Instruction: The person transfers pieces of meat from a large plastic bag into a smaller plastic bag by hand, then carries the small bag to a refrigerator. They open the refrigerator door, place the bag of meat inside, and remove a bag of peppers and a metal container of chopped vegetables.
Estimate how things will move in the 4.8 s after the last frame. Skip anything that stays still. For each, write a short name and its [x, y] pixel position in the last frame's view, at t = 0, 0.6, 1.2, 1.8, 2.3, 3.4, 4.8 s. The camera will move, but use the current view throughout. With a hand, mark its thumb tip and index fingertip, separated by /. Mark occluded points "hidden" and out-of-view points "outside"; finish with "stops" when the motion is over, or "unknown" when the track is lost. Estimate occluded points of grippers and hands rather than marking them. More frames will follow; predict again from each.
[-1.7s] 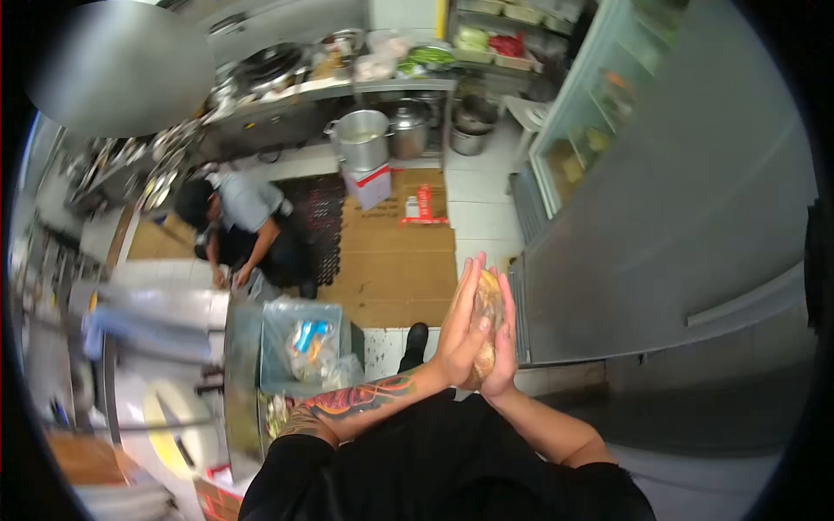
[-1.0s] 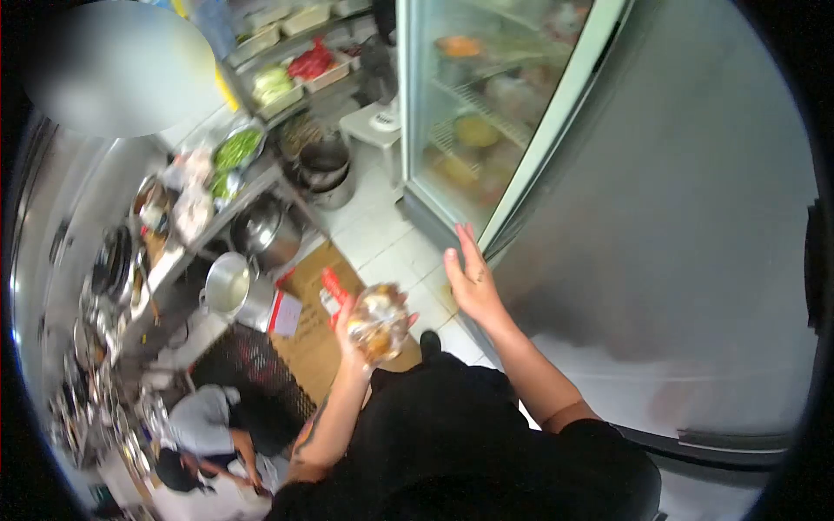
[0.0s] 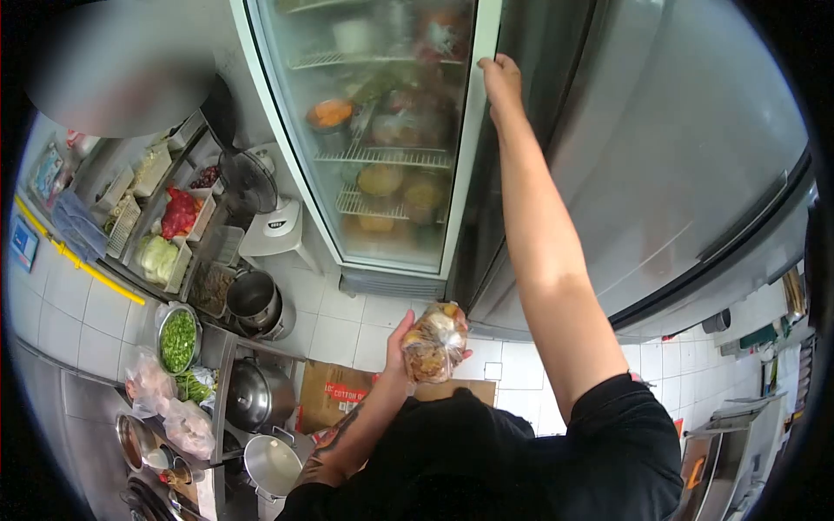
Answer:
small plastic bag of meat: [435, 343] [482, 251] [483, 147] [447, 63] [433, 21] [429, 40] [441, 45]
glass refrigerator door: [380, 130] [180, 127] stops
bag of red chili peppers: [443, 35] [443, 35] [449, 34] [360, 65] [333, 89] [310, 103] [354, 125]
left hand: [410, 305]/[455, 306] [437, 228]/[469, 212] [449, 40]/[449, 27] [329, 53]/[328, 47] [307, 78]/[308, 75] [285, 95]/[287, 93] [333, 103]/[336, 102]
right hand: [476, 57]/[487, 54] [490, 303]/[503, 232] [483, 167]/[504, 140] [437, 76]/[472, 49] [424, 46]/[424, 12] [426, 54]/[424, 31] [422, 64]/[432, 60]

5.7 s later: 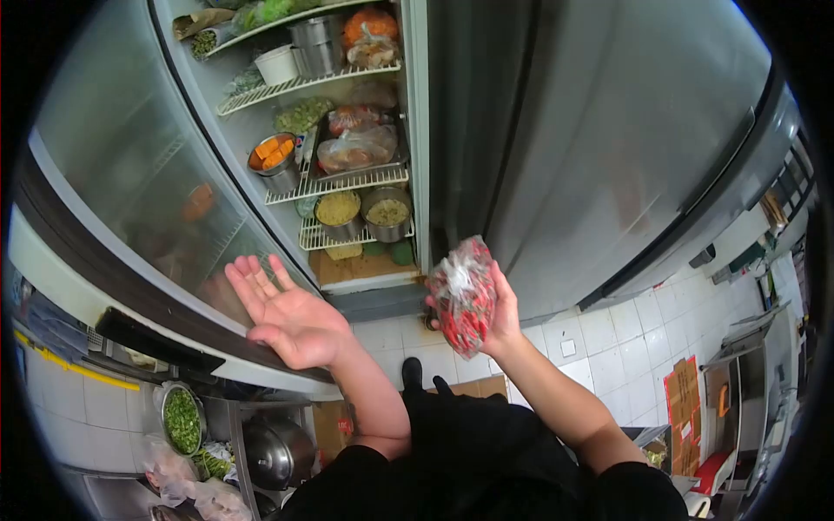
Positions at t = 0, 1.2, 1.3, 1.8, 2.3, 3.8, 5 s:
glass refrigerator door: [143, 208] [131, 126] stops
bag of red chili peppers: [465, 297] [385, 213] [383, 212] [391, 219] [400, 209] [280, 45] [310, 54]
stacked metal containers of diced vegetables: [318, 47] [318, 47] [318, 47] [320, 35] [311, 49] [299, 108] [237, 110]
left hand: [240, 338]/[230, 265] [262, 68]/[252, 61] [258, 69]/[250, 59] [335, 44]/[283, 27] [328, 65]/[271, 45] [317, 138]/[260, 108] [257, 117]/[214, 113]
right hand: [496, 258]/[447, 260] [423, 190]/[386, 201] [421, 189]/[387, 199] [433, 199]/[396, 205] [442, 188]/[406, 192] [274, 119]/[300, 74] [310, 52]/[320, 35]

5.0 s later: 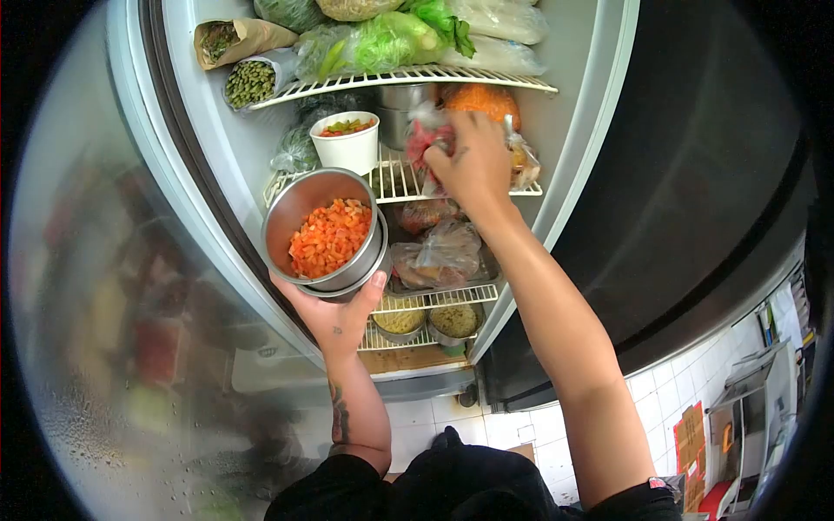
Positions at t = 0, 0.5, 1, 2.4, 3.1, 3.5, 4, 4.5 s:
glass refrigerator door: [130, 326] [130, 326] [130, 326] [130, 326] [327, 376] hidden hidden hidden
bag of red chili peppers: [430, 146] [511, 133] [559, 225] [572, 406] [644, 509] [669, 517] hidden hidden
stacked metal containers of diced vegetables: [326, 234] [344, 168] [463, 139] [460, 143] hidden hidden hidden hidden
left hand: [379, 270]/[283, 234] [405, 212]/[295, 169] [496, 182]/[414, 115] [568, 400]/[563, 371] [453, 464]/[441, 457] [531, 442]/[523, 436] [659, 394]/[656, 387] [678, 392]/[673, 387]
right hand: [434, 145]/[450, 119] [554, 139]/[550, 126] [602, 247]/[590, 230] [581, 443]/[608, 390] [660, 511]/[658, 501] [681, 520]/[680, 515] unknown

